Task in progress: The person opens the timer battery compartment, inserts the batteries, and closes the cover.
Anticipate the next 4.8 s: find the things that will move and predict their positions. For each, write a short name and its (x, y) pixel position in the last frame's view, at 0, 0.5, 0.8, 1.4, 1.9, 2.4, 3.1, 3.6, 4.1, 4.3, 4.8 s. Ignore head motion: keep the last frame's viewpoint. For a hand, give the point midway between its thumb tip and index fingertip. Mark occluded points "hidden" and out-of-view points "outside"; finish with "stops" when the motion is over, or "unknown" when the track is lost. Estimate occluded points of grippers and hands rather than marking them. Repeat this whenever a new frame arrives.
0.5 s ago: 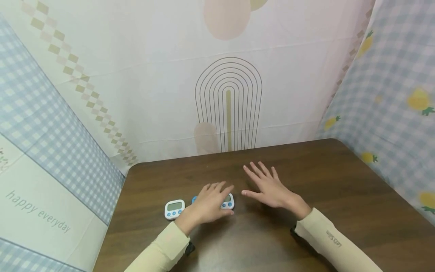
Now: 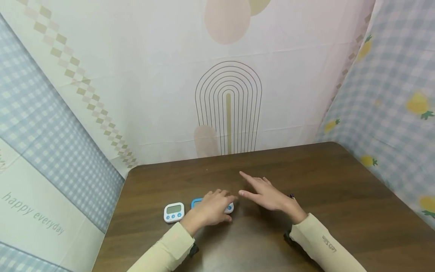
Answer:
white digital timer: (228, 207) (229, 207) (229, 207) (231, 189) (233, 183) (234, 181) (236, 177) stops
left hand: (237, 209) (236, 211) (235, 209) (238, 189) (240, 183) (239, 182) (241, 180) (239, 178) (236, 173) (234, 170) (233, 171)
right hand: (242, 182) (237, 181) (237, 180) (236, 179) (238, 178) (236, 177) (239, 175) stops

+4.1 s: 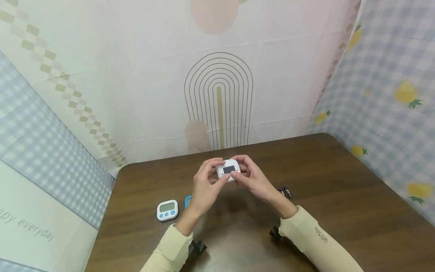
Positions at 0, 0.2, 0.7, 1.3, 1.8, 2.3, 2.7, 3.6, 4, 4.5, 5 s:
left hand: (228, 169) (226, 166) (225, 166) (226, 167) (226, 168) (226, 169) (225, 168) (226, 169) (226, 169) (223, 167) (220, 164)

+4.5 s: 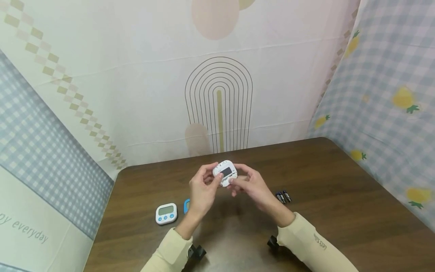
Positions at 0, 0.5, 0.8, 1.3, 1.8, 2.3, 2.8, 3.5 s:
white battery cover: (228, 181) (227, 179) (227, 180) (229, 182) (236, 187) (242, 194) (246, 202) (247, 210)
right hand: (231, 173) (231, 172) (233, 171) (235, 178) (238, 183) (243, 190) (247, 199) (248, 206)

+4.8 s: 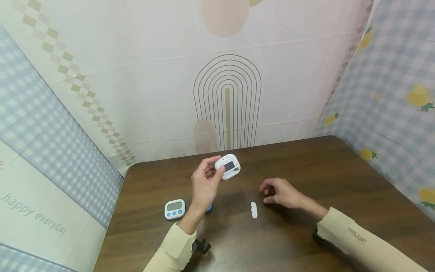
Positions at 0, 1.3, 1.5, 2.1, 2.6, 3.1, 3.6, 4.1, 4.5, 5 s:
black AAA battery: hidden (287, 195) (287, 195) (287, 194) (282, 185) (273, 178) (265, 177) (253, 175) (248, 172) (246, 165)
right hand: (263, 196) (287, 196) (287, 197) (286, 195) (282, 184) (272, 177) (264, 175) (252, 172) (248, 168) (247, 161)

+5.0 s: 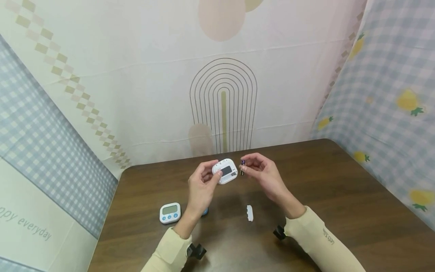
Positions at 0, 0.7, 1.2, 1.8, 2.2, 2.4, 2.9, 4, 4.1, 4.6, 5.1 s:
black AAA battery: (242, 168) (236, 173) (230, 180) (226, 183) (227, 183) (228, 183) (231, 182) (236, 181) stops
left hand: (221, 167) (223, 168) (224, 169) (224, 169) (225, 169) (226, 170) (226, 170) stops
right hand: (243, 164) (238, 171) (231, 179) (227, 184) (227, 184) (227, 184) (229, 179) (230, 175) stops

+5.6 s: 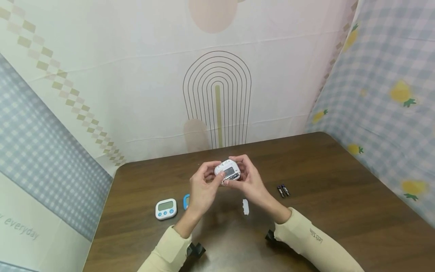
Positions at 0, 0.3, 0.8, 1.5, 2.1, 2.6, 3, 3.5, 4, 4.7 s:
white battery cover: (245, 207) (245, 207) (245, 207) (245, 205) (242, 206) (232, 196) (230, 188) (230, 180) stops
right hand: (228, 171) (228, 170) (240, 194) (247, 207) (243, 206) (233, 196) (233, 189) (233, 178) (231, 175) (229, 174)

